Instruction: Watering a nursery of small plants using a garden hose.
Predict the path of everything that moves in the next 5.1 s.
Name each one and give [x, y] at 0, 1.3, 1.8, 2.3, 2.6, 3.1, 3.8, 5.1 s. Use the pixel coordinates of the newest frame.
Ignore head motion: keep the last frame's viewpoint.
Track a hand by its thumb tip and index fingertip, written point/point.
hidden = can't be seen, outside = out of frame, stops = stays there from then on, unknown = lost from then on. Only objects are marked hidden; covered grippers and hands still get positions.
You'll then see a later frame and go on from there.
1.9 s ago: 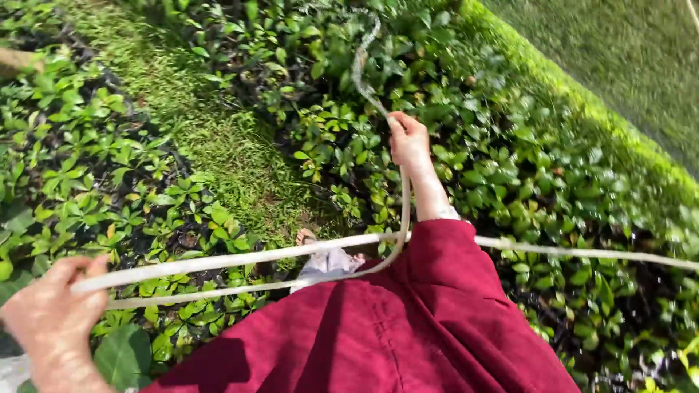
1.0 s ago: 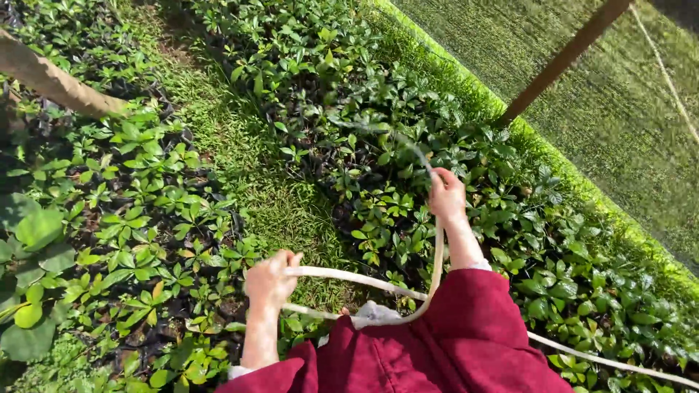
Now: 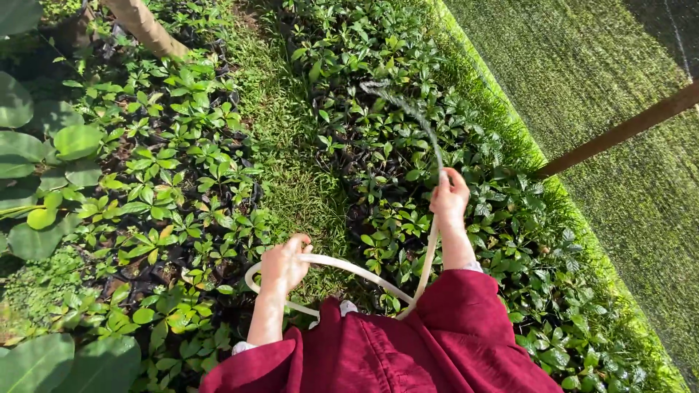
right hand: [438, 174]/[438, 169] [404, 169]/[403, 164] [393, 187]/[393, 186] [398, 193]/[398, 192] [407, 192]/[407, 190] [413, 200]/[414, 198] [429, 200]/[430, 200] [459, 219]/[460, 218]

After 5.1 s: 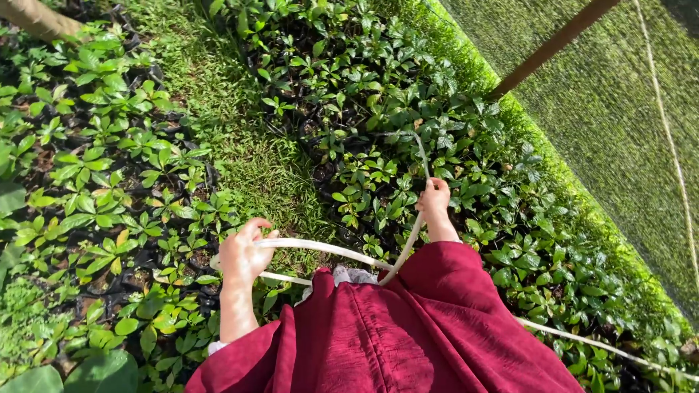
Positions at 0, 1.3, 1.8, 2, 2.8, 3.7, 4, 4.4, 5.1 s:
white garden hose: [331, 249] [343, 249] [346, 243] [347, 242] [342, 232] [338, 225] [341, 213] [337, 212] [332, 209]
left hand: [278, 233]/[268, 228] [282, 225]/[270, 219] [281, 221]/[271, 216] [283, 220]/[272, 214] [279, 214]/[268, 207] [279, 208]/[267, 200] [278, 197]/[267, 191] stops
right hand: [429, 181]/[430, 180] [446, 211]/[445, 211] [457, 206]/[456, 206] [448, 196]/[447, 196] [442, 171]/[442, 170] [435, 147]/[435, 146] [429, 127]/[429, 125] [422, 125]/[423, 121] [417, 117]/[416, 115]

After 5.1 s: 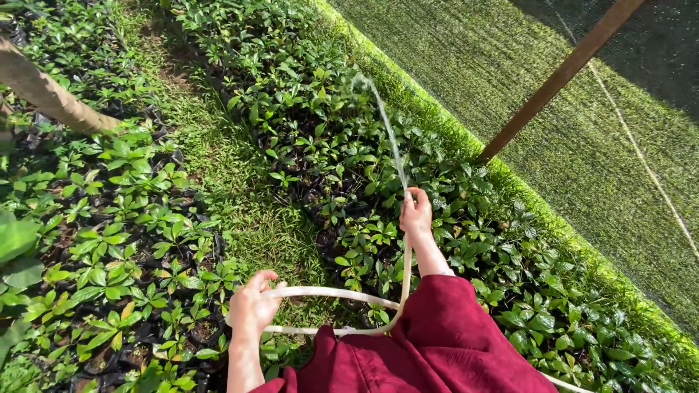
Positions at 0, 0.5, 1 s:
white garden hose: [339, 293] [338, 301] [331, 306]
left hand: [286, 286]/[275, 281] [283, 295]/[272, 290] [280, 300]/[269, 296]
right hand: [405, 195]/[404, 193] [396, 197]/[397, 193] [389, 204]/[389, 201]

